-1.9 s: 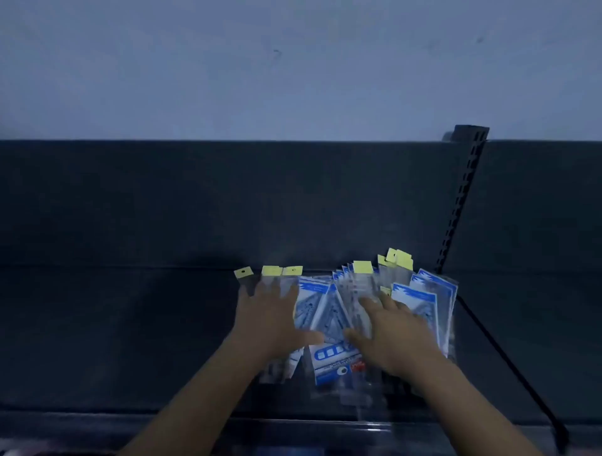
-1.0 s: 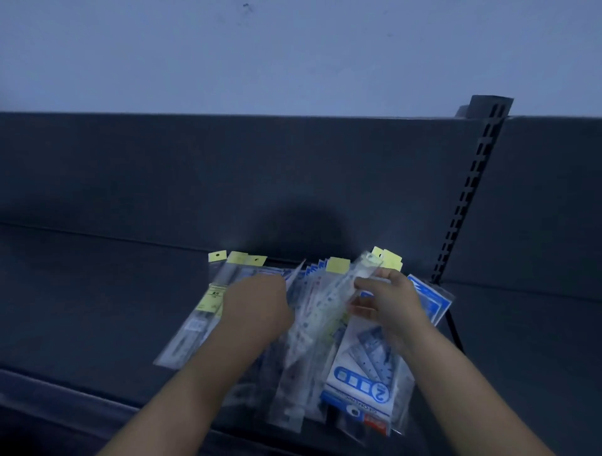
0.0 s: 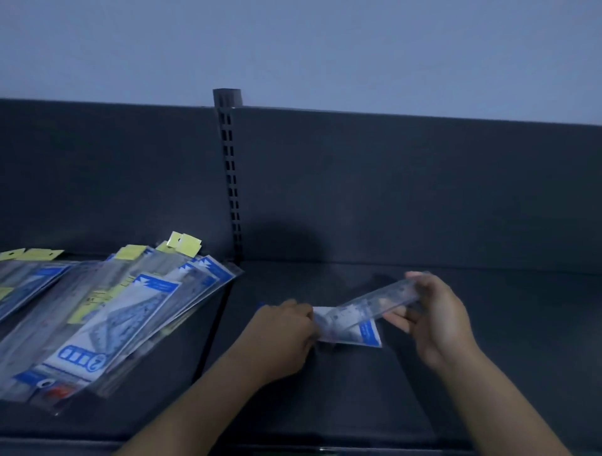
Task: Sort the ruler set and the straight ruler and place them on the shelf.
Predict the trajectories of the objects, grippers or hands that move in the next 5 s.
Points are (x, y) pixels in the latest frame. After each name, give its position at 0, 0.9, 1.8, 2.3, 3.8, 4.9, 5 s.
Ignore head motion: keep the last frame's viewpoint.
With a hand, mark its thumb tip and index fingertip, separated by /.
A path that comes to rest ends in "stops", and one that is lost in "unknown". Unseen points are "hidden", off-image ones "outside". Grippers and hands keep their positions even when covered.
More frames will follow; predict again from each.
blue and white triangle ruler set pack: (339, 327) (322, 345) (341, 345) (520, 315) outside hidden hidden
clear straight ruler in plain sleeve: (369, 306) (304, 271) (288, 270) stops
left hand: (316, 332)/(314, 332) (282, 266)/(274, 261) (328, 335)/(317, 313) (502, 301)/(500, 302) outside (64, 379)/outside (33, 366)/outside
right hand: (409, 281)/(402, 275) (329, 265)/(351, 263) (368, 312)/(377, 311) (571, 312)/(572, 302) outside (116, 330)/(124, 295) (82, 312)/(97, 284)

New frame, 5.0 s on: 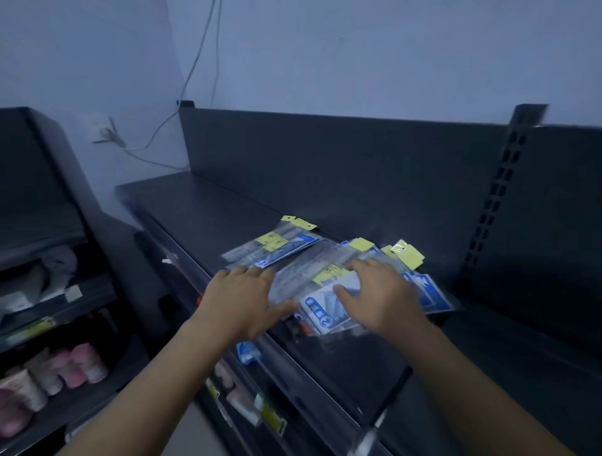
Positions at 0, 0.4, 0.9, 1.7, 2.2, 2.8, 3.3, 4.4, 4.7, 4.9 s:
clear straight ruler in plain sleeve: hidden hidden (295, 281) (293, 263) (291, 249) (304, 247) outside outside stops
straight ruler with yellow label: hidden hidden hidden (273, 226) (257, 235) (308, 205) (491, 339) outside outside outside
left hand: (301, 301)/(279, 263) (291, 253)/(278, 249) (294, 249)/(302, 232) (282, 250)/(278, 237) (262, 233)/(259, 228) (297, 209)/(306, 213) (501, 335)/(516, 345) outside outside outside
right hand: (334, 279)/(344, 262) (305, 247)/(333, 240) (336, 256)/(345, 247) (327, 251)/(336, 244) (322, 244)/(320, 236) (349, 264)/(348, 258) outside outside outside outside

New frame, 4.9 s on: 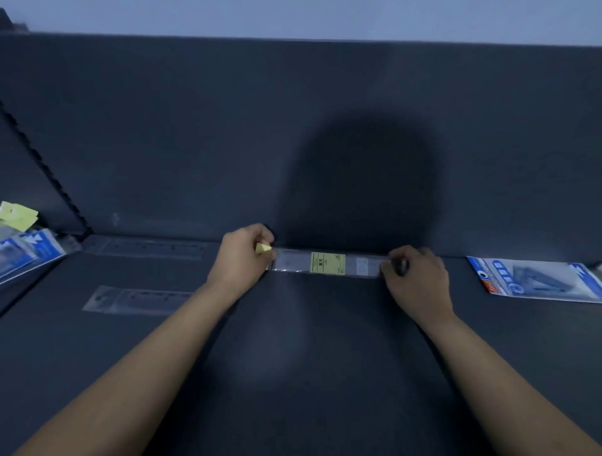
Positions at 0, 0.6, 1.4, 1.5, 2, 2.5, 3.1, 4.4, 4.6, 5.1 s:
clear straight ruler in plain sleeve: (155, 302) (169, 302) (135, 288) (135, 281) (165, 254) (115, 251) (161, 253) stops
left hand: (272, 253)/(271, 246) (147, 310)/(160, 286) (104, 275)/(96, 277) (100, 261)/(92, 262) (121, 248)/(139, 245) (72, 249)/(85, 229) outside outside outside outside
right hand: (388, 262)/(391, 254) (220, 300)/(227, 277) (156, 294)/(163, 285) (151, 282)/(152, 276) (176, 252)/(177, 251) (98, 239)/(114, 231) outside outside outside outside

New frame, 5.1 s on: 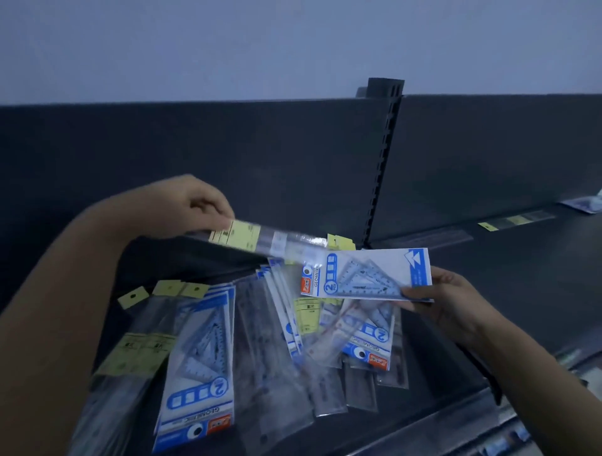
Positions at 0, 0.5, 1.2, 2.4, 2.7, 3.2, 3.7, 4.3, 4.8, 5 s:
blue and white triangle ruler set pack: (367, 274) (519, 279) (581, 242) (601, 210) outside stops
straight ruler with yellow label: (246, 236) (459, 234) (532, 219) (512, 223) stops
left hand: (231, 225)/(233, 230) (453, 229)/(456, 234) (528, 216)/(526, 213) (590, 206)/(580, 202) outside/(580, 199) outside/(577, 233) (561, 374)/(483, 376) (235, 367)/(191, 359) (150, 346)/(124, 342) (147, 343)/(128, 329)
right hand: (400, 295)/(390, 276) (565, 296)/(557, 283) outside outside outside outside (552, 328)/(511, 305) (286, 336)/(272, 332) (198, 334)/(193, 316) (194, 331)/(227, 304)

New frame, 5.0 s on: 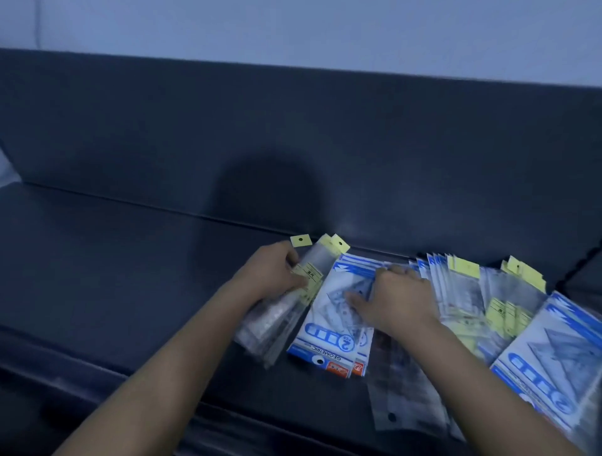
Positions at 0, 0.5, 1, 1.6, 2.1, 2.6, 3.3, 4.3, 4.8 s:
straight ruler with yellow label: (303, 280) (305, 249) (290, 257) (305, 245) (359, 237) outside outside outside outside
blue and white triangle ruler set pack: (337, 315) (336, 328) (338, 321) (338, 312) (385, 272) outside outside outside outside
left hand: (307, 281)/(297, 264) (302, 248)/(295, 253) (296, 244)/(301, 239) (309, 234)/(318, 230) (356, 233)/(358, 225) outside outside outside outside
right hand: (346, 291)/(377, 281) (335, 292)/(367, 297) (323, 298)/(360, 262) (368, 256)/(378, 255) (443, 259)/(440, 257) outside outside outside outside

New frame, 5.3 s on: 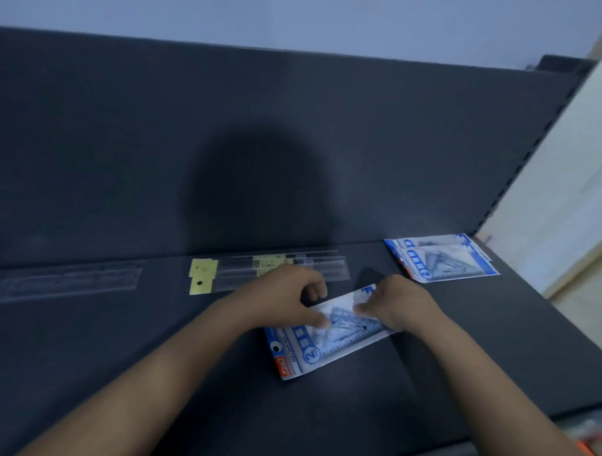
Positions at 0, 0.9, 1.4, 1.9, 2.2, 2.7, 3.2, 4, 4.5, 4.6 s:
blue and white triangle ruler set pack: (331, 331) (479, 276) (480, 266) hidden hidden hidden hidden hidden hidden hidden
left hand: (331, 322)/(325, 295) (453, 274)/(445, 258) (424, 274)/(404, 245) outside unknown
right hand: (354, 304)/(381, 307) (490, 265)/(497, 248) (448, 265)/(442, 225) outside outside outside outside outside outside outside

